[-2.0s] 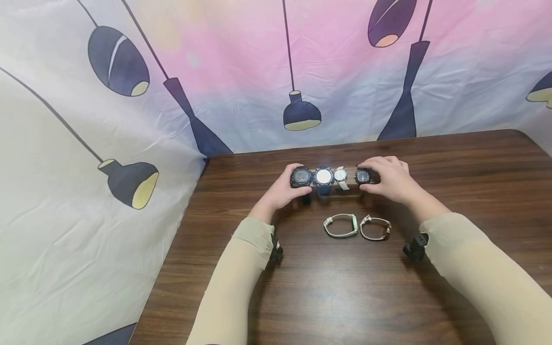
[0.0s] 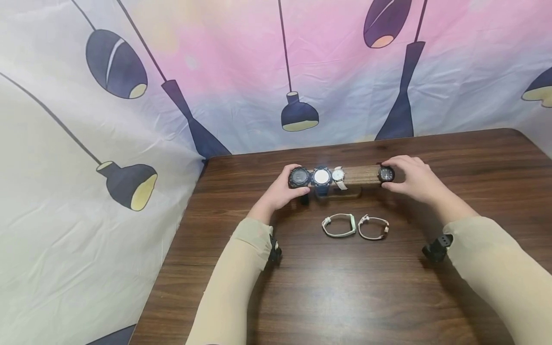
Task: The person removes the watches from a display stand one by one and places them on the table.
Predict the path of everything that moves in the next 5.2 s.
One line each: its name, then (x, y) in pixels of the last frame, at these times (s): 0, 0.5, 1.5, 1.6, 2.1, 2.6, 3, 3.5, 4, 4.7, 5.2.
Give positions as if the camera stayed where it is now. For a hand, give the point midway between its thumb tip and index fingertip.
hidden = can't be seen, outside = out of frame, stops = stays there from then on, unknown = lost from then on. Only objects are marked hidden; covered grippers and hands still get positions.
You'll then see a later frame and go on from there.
small black watch: (386, 175) (388, 176) (390, 177) (391, 176) (396, 178) (398, 187) (396, 193) (381, 198) (364, 199) (333, 208) (319, 215)
right hand: (378, 176) (377, 176) (381, 176) (381, 176) (385, 177) (392, 185) (393, 190) (378, 196) (363, 198) (331, 208) (318, 215)

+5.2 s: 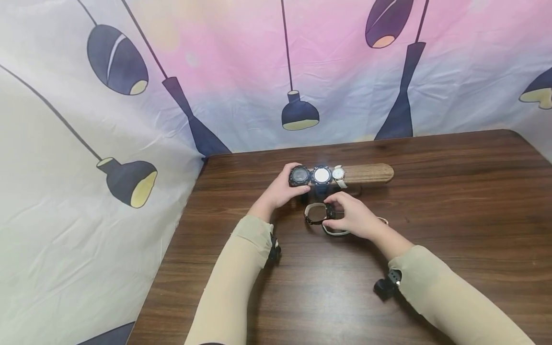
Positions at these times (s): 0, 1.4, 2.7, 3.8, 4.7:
small black watch: (319, 214) (307, 223) (304, 227) stops
right hand: (318, 213) (305, 223) (312, 218) (332, 191) (332, 177)

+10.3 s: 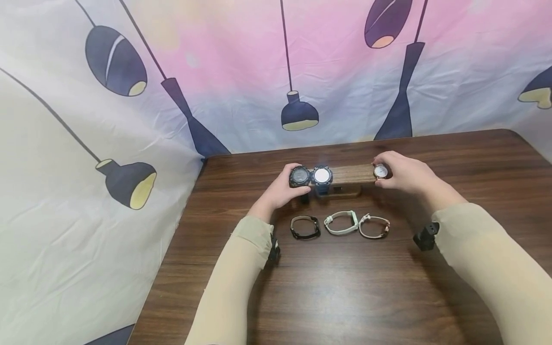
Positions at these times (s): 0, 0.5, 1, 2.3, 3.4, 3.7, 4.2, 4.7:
white round-faced watch: (380, 172) (382, 173) (386, 173) (403, 185) (400, 196) (402, 204) (407, 216) (409, 219)
right hand: (371, 173) (372, 175) (374, 174) (395, 182) (396, 195) (399, 202) (407, 215) (410, 217)

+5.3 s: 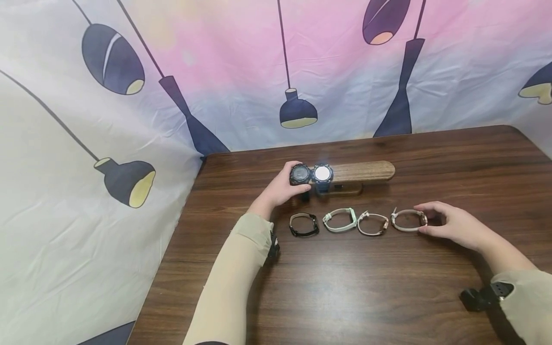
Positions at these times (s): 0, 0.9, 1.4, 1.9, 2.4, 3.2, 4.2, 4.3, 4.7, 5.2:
right hand: (411, 219) (411, 208) (404, 187) (385, 174) (368, 170) (354, 171) stops

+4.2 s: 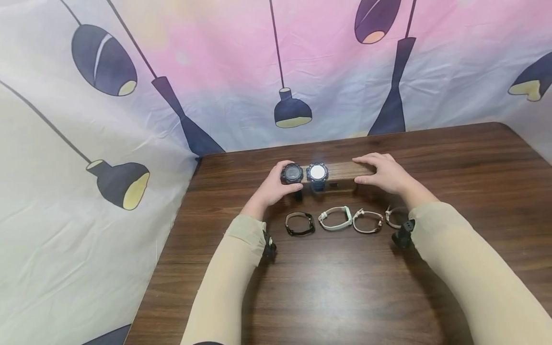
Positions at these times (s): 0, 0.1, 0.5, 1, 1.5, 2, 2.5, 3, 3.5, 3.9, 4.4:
large black digital watch: (292, 174) (292, 174) (292, 174) (290, 175) (288, 175) (284, 177) (279, 178) (275, 180) (270, 184) (266, 187) (264, 189)
left hand: (291, 174) (291, 174) (291, 174) (288, 173) (288, 174) (283, 176) (280, 177) (274, 180) (269, 183) (265, 186) (263, 187)

